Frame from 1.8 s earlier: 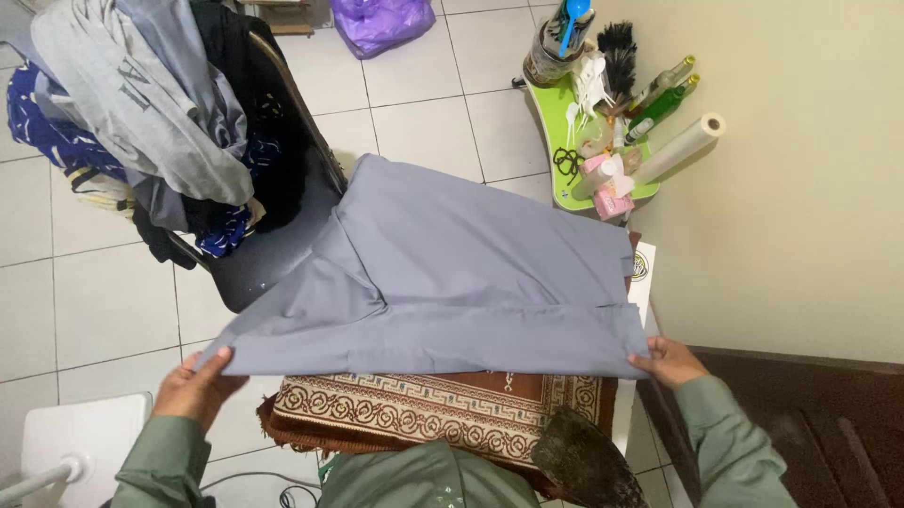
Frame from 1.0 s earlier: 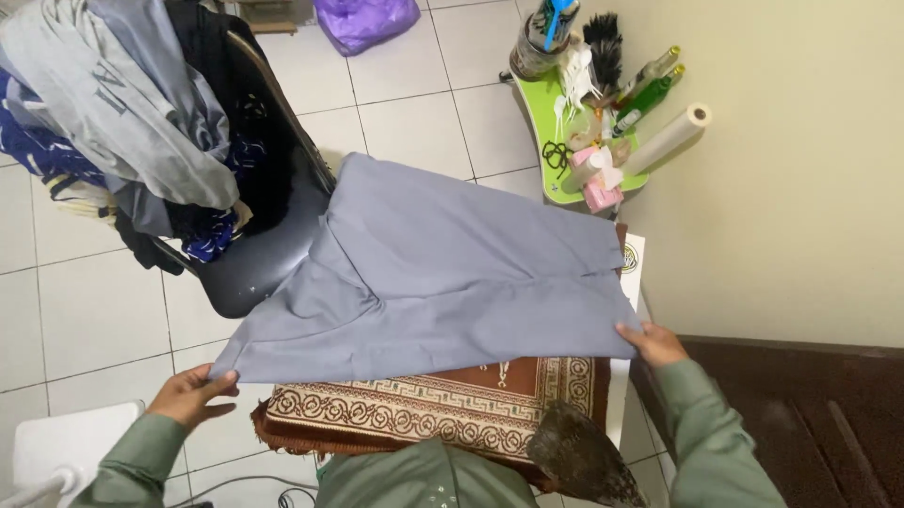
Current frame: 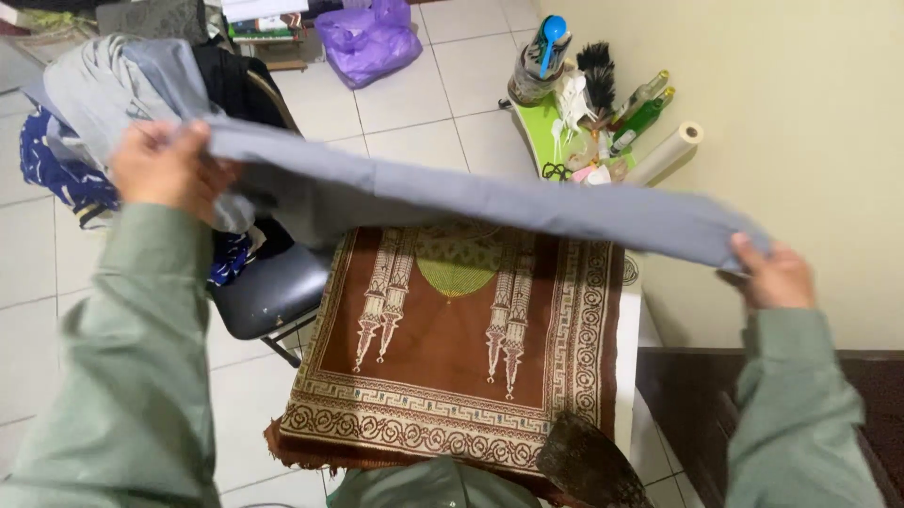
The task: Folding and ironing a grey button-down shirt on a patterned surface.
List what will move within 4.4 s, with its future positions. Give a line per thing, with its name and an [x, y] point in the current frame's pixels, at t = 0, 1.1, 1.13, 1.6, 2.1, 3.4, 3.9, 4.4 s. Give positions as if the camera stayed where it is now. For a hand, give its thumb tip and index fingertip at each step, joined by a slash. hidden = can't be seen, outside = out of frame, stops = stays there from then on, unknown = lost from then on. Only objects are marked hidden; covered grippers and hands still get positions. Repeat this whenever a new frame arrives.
grey button-down shirt: [452, 202] [453, 300] [454, 300] [448, 296] [443, 297] [459, 283] [474, 274] [448, 293]
left hand: [190, 124]/[174, 127] [279, 346]/[267, 346] [278, 344]/[268, 343] [259, 352]/[249, 350] [431, 369]/[426, 325] [330, 315]/[335, 305] [355, 369]/[369, 327] [308, 372]/[318, 350]
right hand: [744, 240]/[742, 239] [618, 351]/[623, 323] [613, 349]/[617, 321] [606, 342]/[610, 334] [547, 217]/[545, 199] [356, 263]/[384, 259] [393, 247]/[392, 211] [579, 249]/[580, 260]

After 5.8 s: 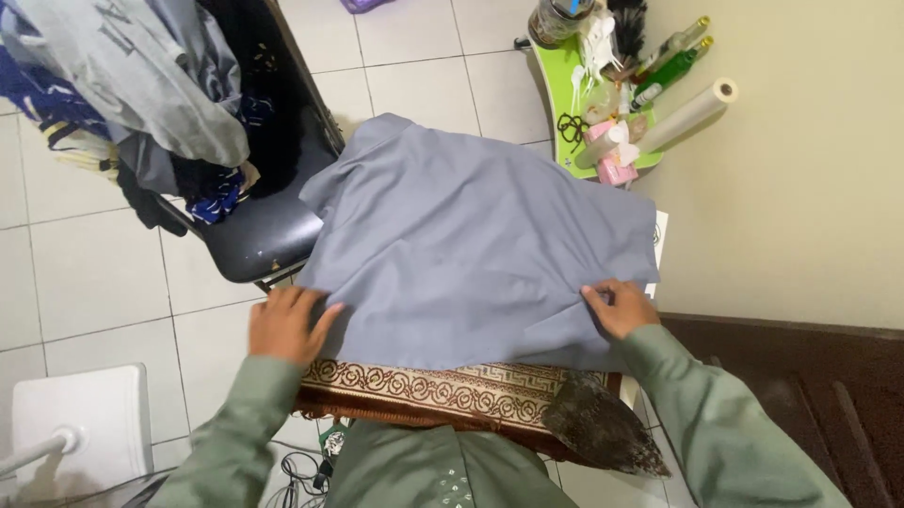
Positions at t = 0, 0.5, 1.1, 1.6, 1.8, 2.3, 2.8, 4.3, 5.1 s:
grey button-down shirt: [473, 257] [472, 255] [476, 251] [480, 253] [477, 276] [481, 270] [488, 270] [471, 262] [485, 284]
left hand: [337, 307]/[324, 296] [343, 288]/[334, 288] [360, 264]/[352, 264] [331, 235]/[312, 224] [327, 200]/[304, 187] [354, 135]/[350, 141] [350, 124]/[345, 126] [238, 165]/[237, 171] [290, 289]/[307, 293]
right hand: [584, 293]/[596, 297] [580, 296]/[600, 265] [575, 321]/[575, 302] [621, 268]/[631, 263] [631, 216]/[661, 220] [648, 214]/[659, 214] [639, 197]/[642, 200] [683, 244]/[691, 226] [700, 237]/[665, 243]

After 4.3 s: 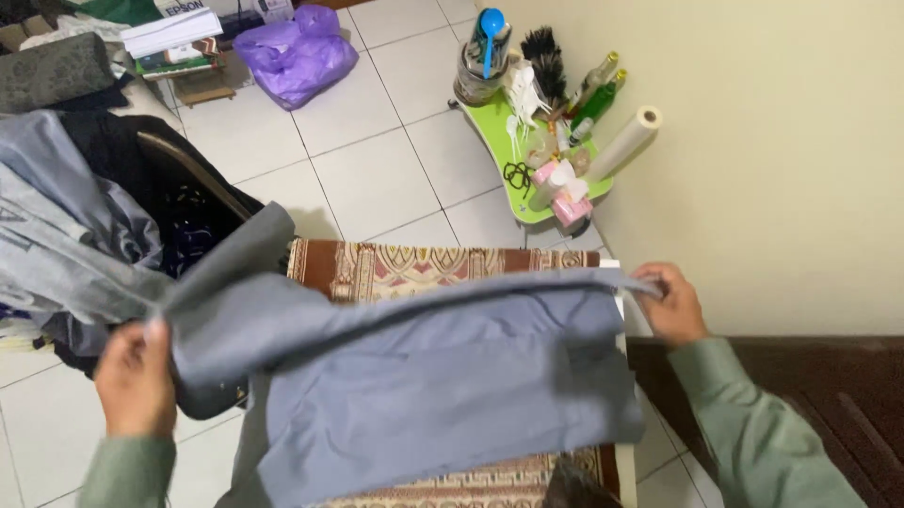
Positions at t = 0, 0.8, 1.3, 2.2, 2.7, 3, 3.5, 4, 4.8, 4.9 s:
grey button-down shirt: [417, 370] [437, 385] [439, 387] [439, 389] [448, 389] [450, 385] [447, 391] [419, 403] [419, 400] [413, 406]
left hand: [159, 331]/[161, 333] [233, 443]/[260, 431] outside/[219, 500] [299, 365]/[290, 342] [296, 343]/[284, 335] [353, 447]/[325, 396] [285, 471]/[293, 418] outside [249, 406]/[251, 410] [235, 405]/[239, 412]
right hand: [636, 295]/[639, 276] [646, 291]/[617, 297] [628, 318]/[620, 309] [596, 298]/[614, 268] [617, 275]/[635, 272] [605, 328]/[621, 327] [634, 320]/[643, 309] outside/[303, 468] outside outside

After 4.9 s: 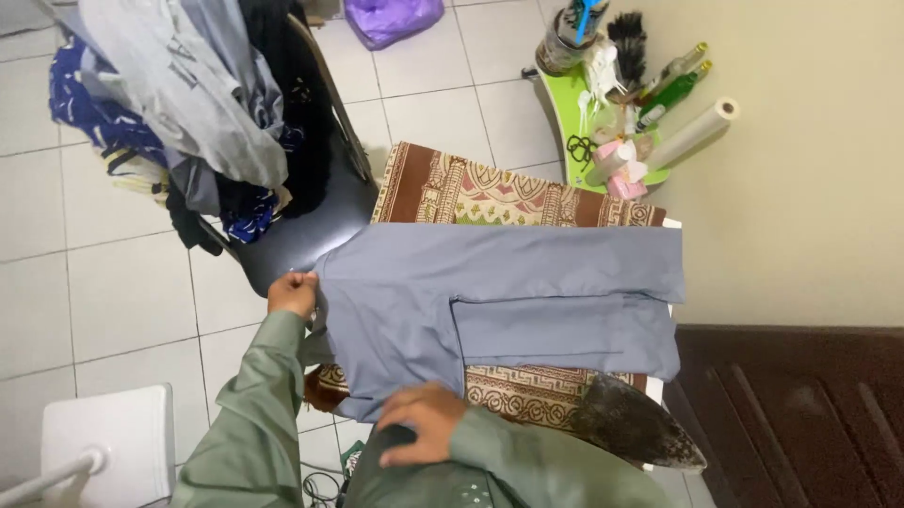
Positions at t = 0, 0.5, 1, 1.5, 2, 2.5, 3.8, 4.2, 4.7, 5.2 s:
grey button-down shirt: [483, 299] [480, 303] [485, 309] [509, 311] [488, 286] [490, 290] [496, 295] [494, 292] [486, 292] [497, 290]
left hand: [312, 277]/[313, 285] [314, 368]/[307, 354] [330, 449]/[330, 451] [441, 336]/[432, 256] [357, 308]/[355, 282] [368, 259]/[366, 245] [313, 252]/[312, 248] [311, 238]/[303, 252] [289, 223]/[266, 227] [480, 311]/[476, 269]
right hand: [388, 465]/[382, 431] [452, 398]/[458, 371] [416, 424]/[427, 374] [475, 350]/[472, 272] [586, 267]/[616, 248] [615, 266]/[627, 266] [624, 308]/[640, 290] [625, 310]/[637, 295] [625, 307]/[637, 293] [621, 299]/[636, 284]

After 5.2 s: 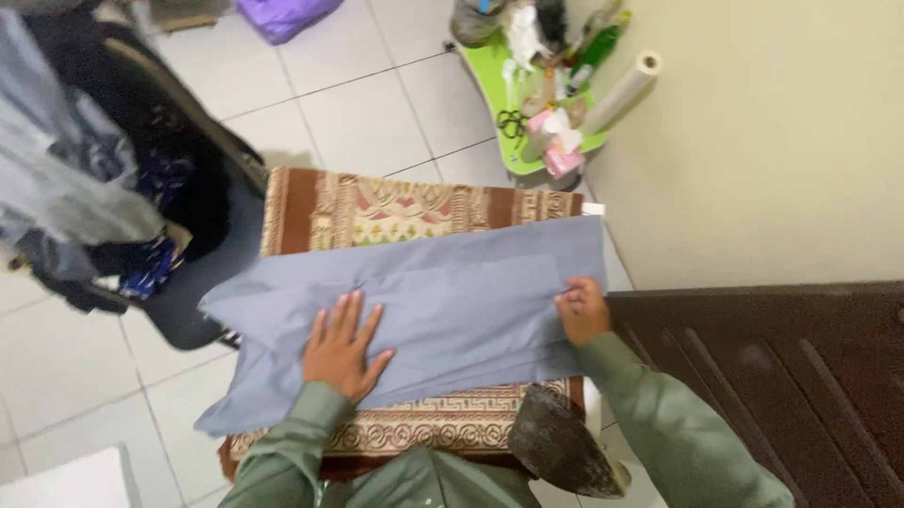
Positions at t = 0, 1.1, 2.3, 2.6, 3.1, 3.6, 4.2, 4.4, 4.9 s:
grey button-down shirt: [417, 317] [422, 323] [423, 323] [412, 318] [399, 319] [398, 317] stops
left hand: [390, 352]/[378, 307] [407, 358]/[395, 315] [371, 334]/[362, 312] [495, 391]/[485, 325] [576, 375]/[568, 332] [612, 342]/[600, 338] [607, 345]/[604, 344] [599, 346]/[605, 346] [593, 354]/[596, 341]
right hand: [558, 299]/[571, 280] [518, 313]/[517, 275] [587, 325]/[600, 320] [609, 321]/[614, 317] [598, 339]/[604, 332] [582, 314]/[585, 316] [593, 309]/[591, 316] [594, 312]/[590, 316] [591, 302]/[588, 306]

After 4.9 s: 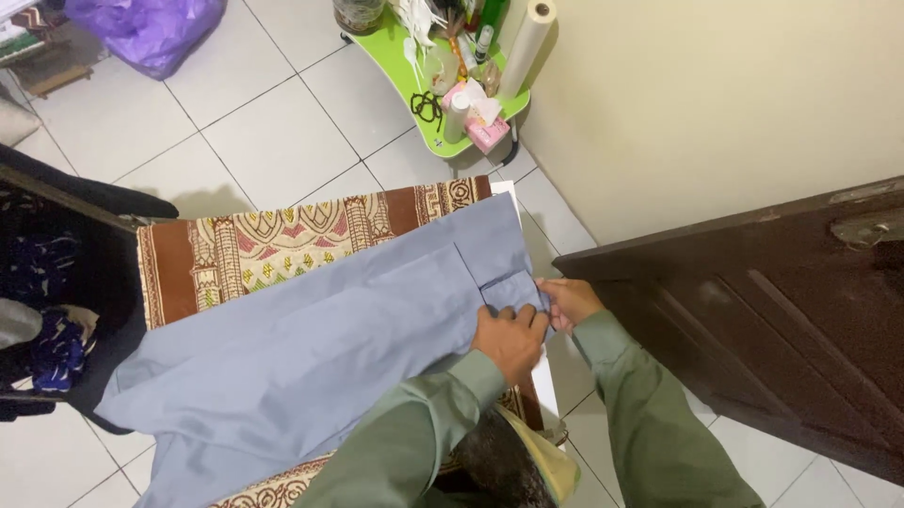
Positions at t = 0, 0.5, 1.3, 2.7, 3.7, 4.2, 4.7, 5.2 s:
grey button-down shirt: [325, 343] [325, 342] [330, 344] [333, 357] [283, 372] [283, 377] [328, 334] [391, 297]
left hand: [534, 342]/[534, 328] [545, 335]/[549, 330] [510, 315]/[502, 277] [480, 289]/[461, 260] [254, 405]/[249, 384] [171, 443]/[185, 441] [176, 412]/[152, 405] [295, 410]/[283, 393]
right hand: [537, 281]/[537, 285] [533, 276]/[539, 274] [541, 283]/[544, 295] [531, 257]/[504, 260] [366, 324]/[394, 281] [346, 357]/[371, 318] [452, 304]/[477, 262] [525, 288]/[548, 250]

